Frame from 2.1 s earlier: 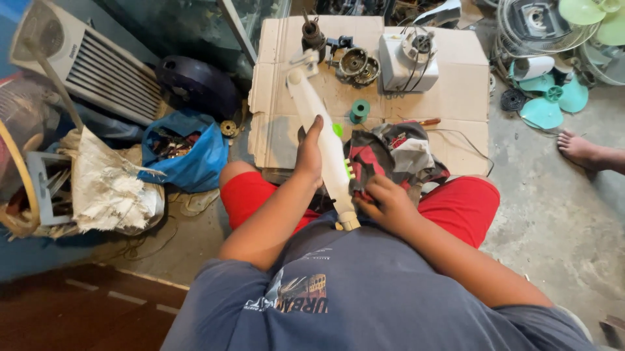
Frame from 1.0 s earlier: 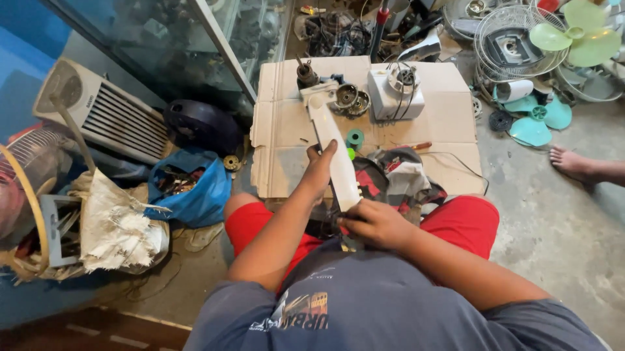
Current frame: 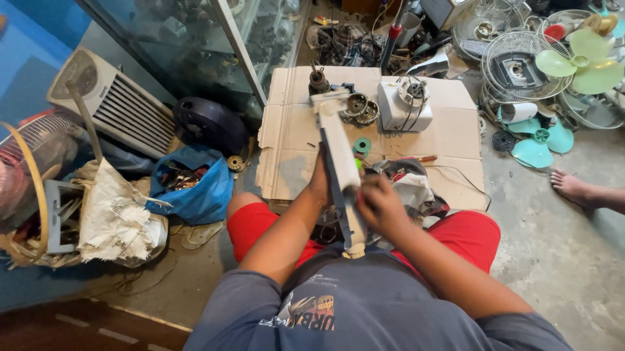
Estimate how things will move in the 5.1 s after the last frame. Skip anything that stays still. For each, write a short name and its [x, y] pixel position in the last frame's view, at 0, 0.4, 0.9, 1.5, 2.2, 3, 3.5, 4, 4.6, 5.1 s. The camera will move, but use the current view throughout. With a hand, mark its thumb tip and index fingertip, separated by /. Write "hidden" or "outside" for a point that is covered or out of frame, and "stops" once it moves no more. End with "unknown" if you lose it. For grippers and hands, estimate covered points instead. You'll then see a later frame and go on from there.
white plastic fan stand housing: [338, 168] [329, 165] [345, 157] [346, 164] [365, 165] [300, 151] [340, 163] [362, 167] [336, 153] [326, 220]
red and black checked rag: [391, 189] [386, 189] [403, 178] [403, 180] [406, 172] [406, 183] [408, 178] [404, 178] [398, 180] [408, 180]
left hand: [331, 130]/[362, 147] [303, 138]/[347, 149] [323, 125]/[364, 142] [335, 119]/[336, 132] [352, 149]/[370, 148] [283, 141]/[297, 145] [334, 169]/[336, 149] [369, 174]/[365, 164] [326, 150]/[329, 140] [329, 182]/[345, 204]
right hand: [356, 202]/[357, 193] [352, 214]/[355, 209] [363, 175]/[366, 171] [359, 172]/[362, 166] [394, 136]/[399, 129] [486, 144]/[485, 150] [469, 156]/[461, 160] [377, 189]/[372, 161] [435, 148]/[435, 149] [444, 162]/[435, 154]

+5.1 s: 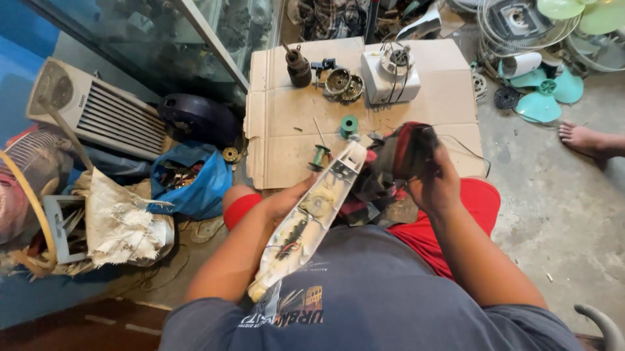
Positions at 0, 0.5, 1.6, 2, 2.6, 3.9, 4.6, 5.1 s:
white plastic fan stand housing: [314, 213] [320, 221] stops
red and black checked rag: [393, 168] [372, 165] [366, 158] [369, 159] [370, 162] [373, 161] [376, 162] [371, 164]
left hand: [314, 174]/[334, 193] [326, 184]/[339, 202] [326, 184]/[338, 200] [333, 186]/[342, 202] [338, 194]/[344, 202] [339, 195]/[349, 204] [340, 199]/[347, 202] [331, 189]/[340, 203]
right hand: [430, 145]/[419, 137] [371, 175]/[354, 159] [364, 202]/[355, 159] [359, 210]/[351, 168] [356, 225]/[354, 171] [358, 224]/[353, 169] [359, 218]/[361, 163] [358, 231]/[348, 178]

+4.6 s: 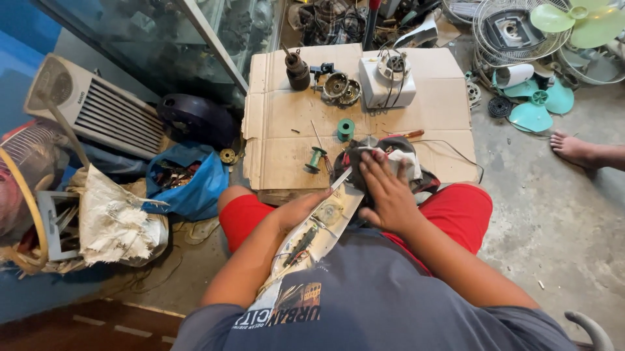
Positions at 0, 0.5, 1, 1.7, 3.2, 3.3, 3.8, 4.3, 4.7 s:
white plastic fan stand housing: [323, 220] [321, 221] [318, 216] [318, 203] [332, 200] stops
red and black checked rag: [373, 164] [368, 166] [374, 163] [364, 169] [383, 168] [385, 168] [379, 182] [381, 184] [380, 177]
left hand: [337, 200]/[344, 203] [329, 190]/[337, 205] [328, 188]/[339, 205] [319, 168]/[339, 184] [336, 168]/[346, 171] [337, 172]/[343, 175] [334, 174]/[337, 182] stops
right hand: [356, 219]/[359, 165] [356, 231]/[345, 180] [354, 205]/[353, 157] [352, 183]/[339, 147] [343, 204]/[344, 167] [346, 203]/[349, 167] [394, 185]/[386, 179] [402, 168]/[406, 163] [396, 160]/[396, 158]

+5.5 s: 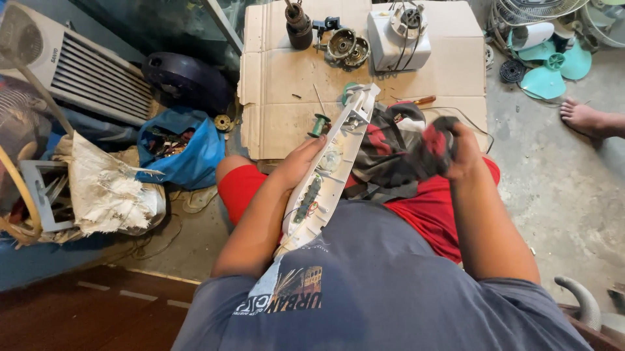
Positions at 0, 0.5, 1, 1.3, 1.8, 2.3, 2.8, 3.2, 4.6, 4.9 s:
white plastic fan stand housing: [328, 168] [329, 175] [335, 175] [342, 181] [336, 174] [334, 184] [339, 193] [333, 185] [322, 160] [327, 139]
red and black checked rag: [400, 154] [387, 142] [384, 140] [377, 141] [394, 148] [392, 143] [380, 139] [396, 161] [392, 152] [402, 152]
left hand: [325, 136]/[330, 141] [332, 140]/[338, 143] [344, 146]/[342, 153] [347, 151]/[345, 159] [339, 150]/[345, 153] [341, 156]/[344, 160] [349, 164]/[355, 171] [334, 148]/[352, 164] [313, 130]/[329, 132] [313, 119]/[323, 114]
right hand: [439, 125]/[435, 128] [366, 168]/[368, 160] [365, 158]/[360, 154] [375, 164]/[382, 164] [412, 140]/[413, 148] [347, 194]/[354, 157] [384, 175]/[385, 177] [435, 138]/[434, 140] [403, 170]/[407, 164] [415, 153]/[412, 149]

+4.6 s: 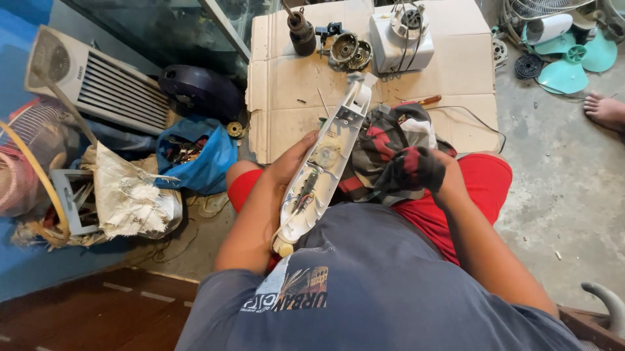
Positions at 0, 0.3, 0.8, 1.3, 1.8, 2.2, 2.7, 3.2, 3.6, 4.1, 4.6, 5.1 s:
white plastic fan stand housing: [325, 164] [330, 143] [342, 119] [370, 137] [372, 140] [368, 133] [375, 136] [376, 137] [319, 122] [337, 165] [343, 175] [343, 173]
red and black checked rag: [395, 154] [401, 154] [388, 141] [388, 167] [391, 165] [390, 161] [394, 164] [395, 163] [405, 144] [384, 132] [384, 144] [386, 143]
left hand: [316, 135]/[332, 136] [314, 124]/[325, 119] [347, 134]/[331, 107] [372, 159]/[356, 116] [373, 161]/[358, 118] [370, 159]/[353, 114] [378, 160]/[361, 113] [378, 160]/[361, 117] [304, 105]/[309, 91] [339, 129]/[349, 131] [351, 143]/[357, 151] [350, 141]/[354, 146]
right hand: [407, 172]/[411, 166] [415, 154]/[412, 150] [373, 157]/[374, 126] [391, 146]/[375, 138] [389, 157]/[378, 144] [390, 158]/[376, 145] [399, 156]/[384, 145] [401, 150]/[384, 147] [469, 115]/[456, 106] [359, 164]/[356, 134] [380, 160]/[376, 163] [380, 149]/[376, 154]

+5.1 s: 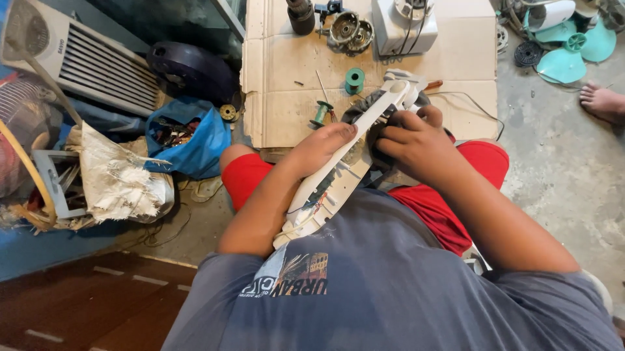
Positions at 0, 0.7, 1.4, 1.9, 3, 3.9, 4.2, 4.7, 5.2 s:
white plastic fan stand housing: [345, 162] [340, 164] [340, 149] [337, 144] [346, 158] [342, 167] [336, 172] [343, 174] [344, 175]
red and black checked rag: [393, 132] [395, 140] [393, 135] [386, 135] [398, 129] [401, 134] [396, 133] [386, 146] [390, 149]
left hand: [354, 129]/[357, 134] [348, 131]/[351, 136] [347, 121]/[353, 126] [344, 118]/[351, 124] [355, 127]/[359, 129] [341, 142]/[349, 139] [334, 153]/[341, 145] [343, 157]/[352, 141] [338, 163]/[347, 145]
right hand: [386, 138]/[381, 144] [369, 177]/[356, 168] [357, 180]/[343, 175] [353, 180]/[337, 177] [366, 161]/[368, 132] [377, 145]/[370, 145] [367, 148]/[355, 151] [374, 158]/[368, 161] [367, 173]/[363, 176]

